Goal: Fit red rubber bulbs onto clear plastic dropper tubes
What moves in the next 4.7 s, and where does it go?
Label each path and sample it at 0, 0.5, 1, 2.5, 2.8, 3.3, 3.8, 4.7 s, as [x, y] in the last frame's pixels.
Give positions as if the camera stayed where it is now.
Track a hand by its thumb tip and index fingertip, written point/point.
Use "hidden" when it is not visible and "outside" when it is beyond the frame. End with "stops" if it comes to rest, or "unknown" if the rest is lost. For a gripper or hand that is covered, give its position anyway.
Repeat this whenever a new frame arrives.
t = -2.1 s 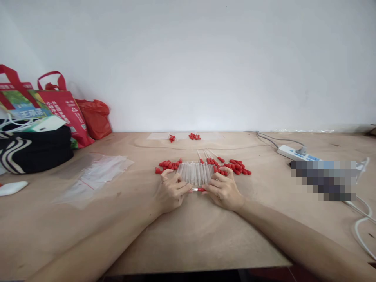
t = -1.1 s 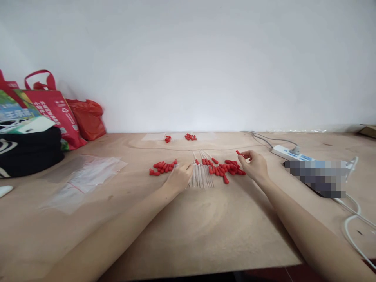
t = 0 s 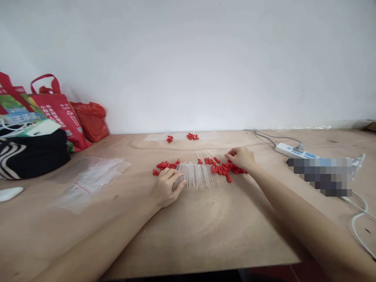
red rubber bulb: [217, 160] [217, 153] [200, 182] [226, 160] [235, 152] [240, 156] [245, 163] hidden
clear dropper tube: [210, 154] [210, 147] [190, 183] [176, 175] [189, 168] [201, 168] [203, 172] hidden
left hand: [184, 181]/[185, 175] [183, 179]/[184, 173] [191, 183]/[194, 180] [175, 179]/[178, 175] [183, 174]/[190, 167] [200, 172]/[203, 173] [210, 185]/[206, 174] [189, 193]/[188, 177]
right hand: [227, 155]/[228, 157] [216, 153]/[219, 157] [204, 183]/[202, 181] [228, 164]/[225, 161] [239, 156]/[238, 153] [243, 158]/[243, 160] [244, 163]/[246, 166] [213, 160]/[215, 160]

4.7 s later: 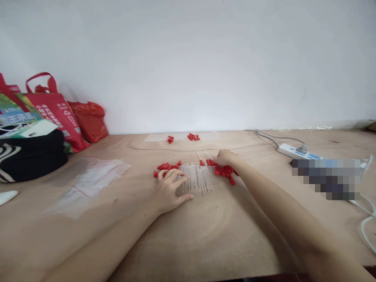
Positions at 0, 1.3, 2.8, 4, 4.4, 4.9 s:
red rubber bulb: [218, 161] [205, 193] [248, 162] [254, 166] stops
clear dropper tube: [212, 157] [194, 192] [176, 175] hidden hidden hidden
left hand: [192, 196]/[190, 179] [194, 191]/[194, 193] [179, 175]/[180, 171] [177, 186]/[181, 172] [175, 181]/[181, 171] [174, 180]/[180, 171]
right hand: [215, 161]/[218, 162] [207, 193]/[208, 194] [249, 163]/[250, 165] [253, 162]/[256, 172] [251, 156]/[250, 160] [214, 162]/[218, 161]

